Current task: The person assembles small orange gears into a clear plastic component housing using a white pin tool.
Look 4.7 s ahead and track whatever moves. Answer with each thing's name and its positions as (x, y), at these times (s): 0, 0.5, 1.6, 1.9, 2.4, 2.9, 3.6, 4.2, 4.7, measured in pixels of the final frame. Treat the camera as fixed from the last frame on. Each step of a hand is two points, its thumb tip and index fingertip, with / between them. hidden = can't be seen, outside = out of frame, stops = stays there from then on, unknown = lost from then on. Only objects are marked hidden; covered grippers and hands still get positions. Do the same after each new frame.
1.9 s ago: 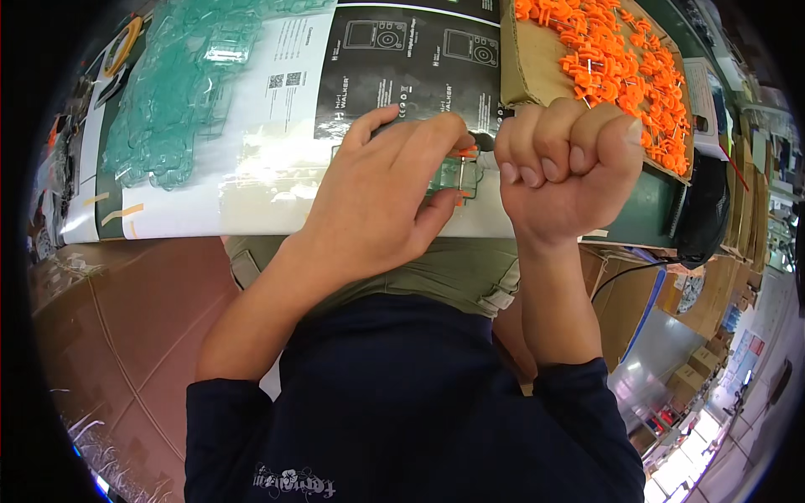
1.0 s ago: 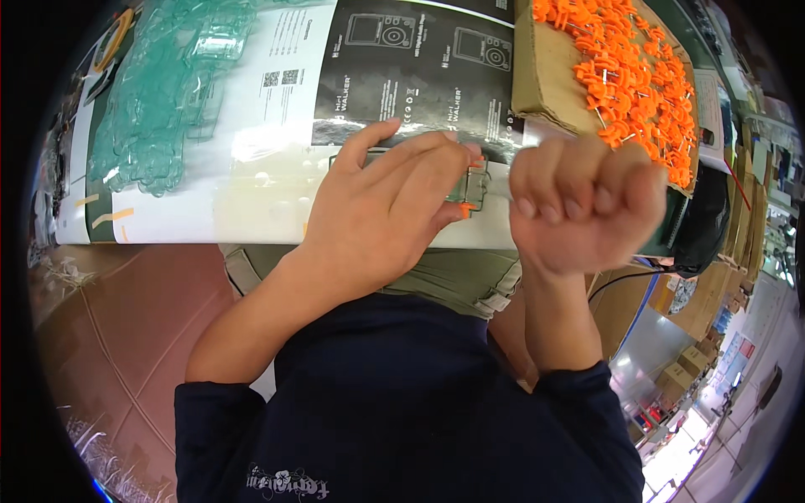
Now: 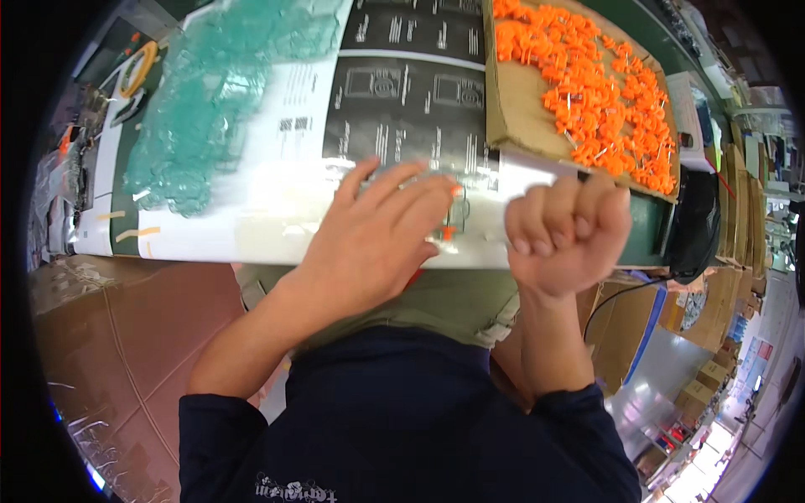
white pin tool: (489, 248) (513, 265) (514, 261) (515, 249) (492, 246) (508, 243) hidden hidden (521, 262)
clear green plastic housing: (443, 211) (540, 96) (465, 206) (439, 237) (441, 241) (437, 237) (440, 239) (436, 237) (432, 234)
orange gear axle: (450, 214) (571, 104) (489, 208) (455, 235) stops
left hand: (423, 233)/(448, 196) (482, 137)/(568, 53) (437, 234)/(491, 172) (415, 259)/(453, 211) (418, 262)/(454, 215) (419, 262)/(460, 212) (422, 255)/(459, 212) (419, 257)/(450, 203) (420, 260)/(442, 188)
right hand: (621, 188)/(581, 233) (598, 207)/(576, 245) (615, 215)/(591, 251) (633, 210)/(603, 253) (602, 202)/(570, 238) (586, 195)/(567, 223) (620, 265)/(552, 290) (559, 215)/(534, 242) (468, 261)/(477, 219)

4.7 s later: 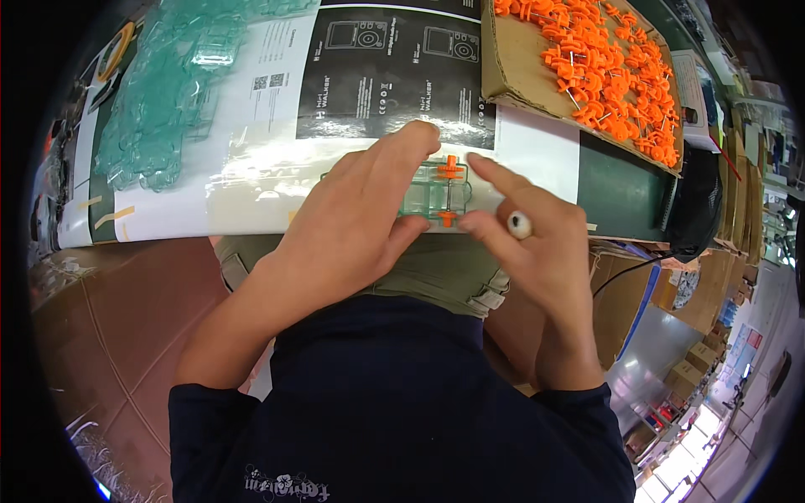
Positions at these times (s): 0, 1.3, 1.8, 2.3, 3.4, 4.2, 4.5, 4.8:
white pin tool: (519, 225) (474, 171) (574, 188) (528, 223) (525, 219) (538, 1) outside outside
clear green plastic housing: (421, 192) (428, 188) (419, 189) (423, 92) outside stops
orange gear axle: (449, 191) (448, 181) (446, 185) (451, 79) outside stops
clear green plastic housing: hidden hidden hidden hidden hidden (415, 152) (426, 178) (439, 180)
left hand: (408, 222)/(432, 140) (406, 227)/(442, 155) (413, 227)/(435, 137) (409, 109)/(433, 40) unknown
right hand: (461, 223)/(471, 177) (608, 101)/(575, 165) (563, 143)/(541, 177) (492, 211)/(496, 179) (499, 208)/(501, 193) outside outside outside

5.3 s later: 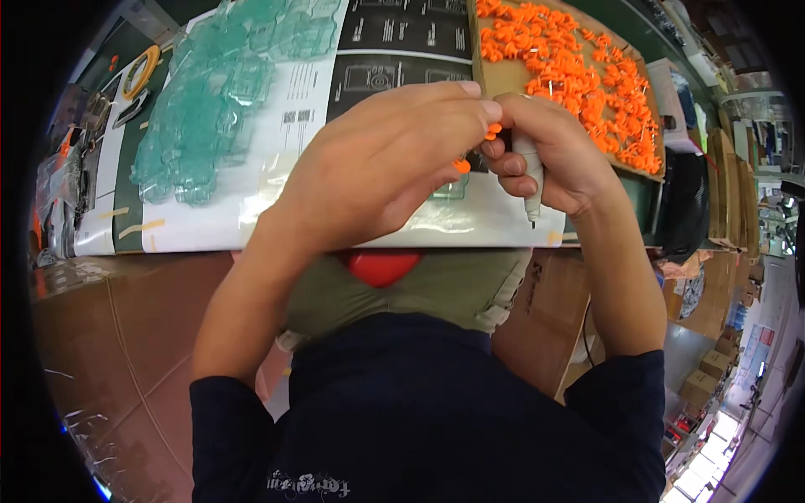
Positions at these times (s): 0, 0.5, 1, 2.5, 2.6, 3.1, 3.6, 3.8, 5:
white pin tool: (528, 174) (500, 192) (488, 221) (468, 162) (467, 161) (468, 176) (468, 191) (459, 184) (497, 204)
clear green plastic housing: (443, 186) (443, 186) (443, 186) (435, 183) (436, 185) (440, 186) (451, 189) (453, 190) (423, 187)
orange gear axle: (478, 147) (459, 202) (462, 206) (451, 190) (453, 192) (455, 197) (459, 202) (461, 203) (444, 190)
left hand: (443, 159)/(475, 121) (442, 234)/(449, 160) (447, 238)/(457, 169) (431, 205)/(448, 144) (430, 204)/(446, 144) (430, 202)/(446, 146) (438, 201)/(443, 160) (438, 202)/(443, 161) (413, 205)/(429, 155)
right hand: (494, 99)/(491, 121) (649, 131)/(626, 199) (644, 149)/(608, 221) (576, 112)/(548, 162) (572, 106)/(545, 156) (535, 83)/(517, 131) (591, 151)/(557, 202) (576, 143)/(542, 197) (464, 205)/(469, 171)

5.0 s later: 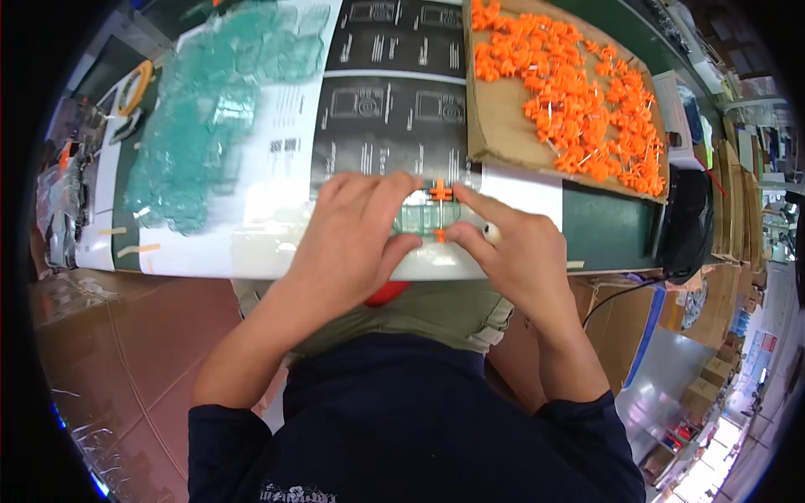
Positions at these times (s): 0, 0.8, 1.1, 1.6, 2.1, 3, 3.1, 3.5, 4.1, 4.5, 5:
white pin tool: (492, 233) (491, 260) (491, 259) (540, 72) (533, 37) (501, 243) (493, 252) (501, 251) (489, 258) (466, 238) (438, 214)
clear green plastic housing: (415, 215) outside stops
orange gear axle: (440, 211) outside stops
clear green plastic housing: hidden (295, 56) (311, 57) (440, 226) (374, 233) (399, 247) (399, 247) (399, 247) (406, 232) stops
orange gear axle: hidden hidden hidden hidden hidden (456, 264) (454, 267) (461, 273) (420, 231) stops
clear green plastic housing: hidden hidden (335, 53) (309, 83) stops
left hand: (404, 236)/(418, 187) (293, 36)/(282, 22) (306, 53)/(300, 28) (405, 265)/(436, 217) (363, 245)/(337, 183) (441, 281)/(453, 210) (443, 283)/(455, 213) (446, 289)/(457, 223) (418, 245)/(425, 197) (414, 248)/(424, 201) (415, 248)/(423, 205)
right hand: (457, 234)/(463, 198) (471, 249)/(475, 220) (472, 249)/(474, 227) (522, 74)/(526, 72) (506, 49)/(507, 45) (694, 216)/(631, 283) (688, 214)/(625, 286) (692, 229)/(626, 295) (650, 206)/(596, 269) (587, 166)/(542, 228) (542, 135)/(518, 200)

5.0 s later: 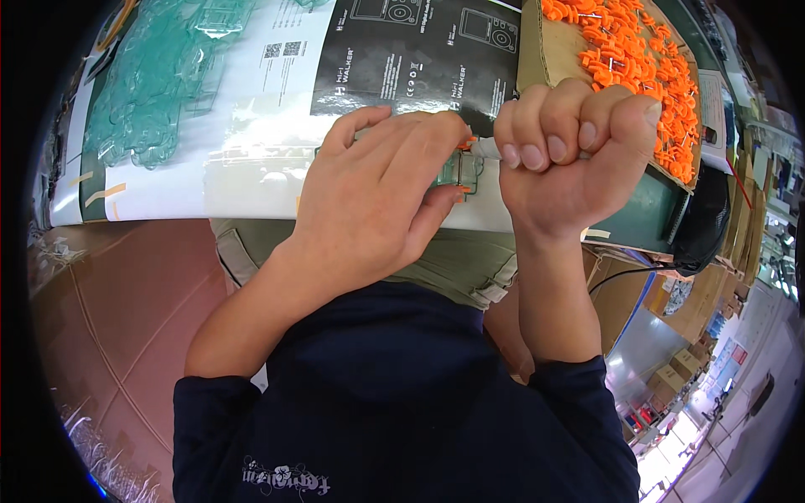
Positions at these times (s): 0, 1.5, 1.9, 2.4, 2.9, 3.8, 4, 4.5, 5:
white pin tool: (488, 148) hidden (511, 197) (526, 214) (522, 216) (614, 24) (634, 137) (528, 196) (570, 208)
clear green plastic housing: (445, 171) (457, 169) (436, 165) outside hidden hidden hidden hidden hidden
clear green plastic housing: outside outside outside outside outside (455, 162) (440, 166) (402, 162) (402, 162)
orange gear axle: hidden hidden hidden hidden hidden hidden (615, 46) (474, 171) (485, 180)
left hand: (439, 187)/(464, 134) (443, 190)/(461, 145) (419, 199)/(440, 131) outside outside (428, 181)/(449, 148) (434, 144)/(460, 109) (452, 202)/(503, 127) (471, 222)/(483, 120)
right hand: (634, 90)/(594, 154) (635, 148)/(573, 204) (467, 185)/(478, 148) (500, 199)/(509, 167) (501, 202)/(505, 174) (588, 8)/(590, 16) (633, 39)/(609, 55) (506, 125)/(492, 155) (706, 175)/(673, 220)

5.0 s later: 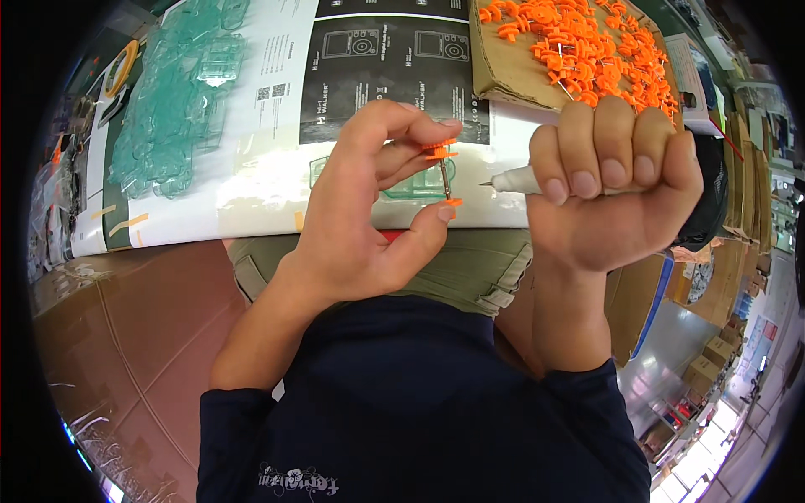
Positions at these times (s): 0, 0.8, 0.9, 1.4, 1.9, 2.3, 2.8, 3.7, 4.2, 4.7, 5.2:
white pin tool: (522, 181) (495, 204) (497, 214) (513, 197) (541, 177) (441, 155) hidden hidden (528, 171) (475, 188) (511, 201)
clear green plastic housing: (390, 179) (390, 179) (390, 179) (390, 179) (414, 174) (419, 179) (422, 174) (433, 169) (410, 177) (407, 171) outside
orange gear axle: (445, 174) (458, 192) (460, 194) (447, 175) (435, 172) (437, 178) (435, 174) (439, 174) (436, 170) (434, 165) outside
left hand: (442, 214)/(432, 122) (443, 231)/(449, 144) (444, 232)/(450, 145) (431, 204)/(446, 140) (419, 195)/(437, 139) (417, 195)/(431, 138) (424, 198)/(428, 149) (428, 198)/(429, 157) (410, 202)/(415, 140) (395, 204)/(403, 144) outside
right hand: (653, 116)/(628, 168) (686, 158)/(649, 222) (680, 155)/(645, 223) (682, 160)/(645, 216) (608, 115)/(575, 169) (540, 73)/(526, 135) (579, 139)/(552, 195) (545, 160)/(520, 211) (461, 159)/(457, 151) (440, 200)/(445, 155) (482, 195)/(485, 166)

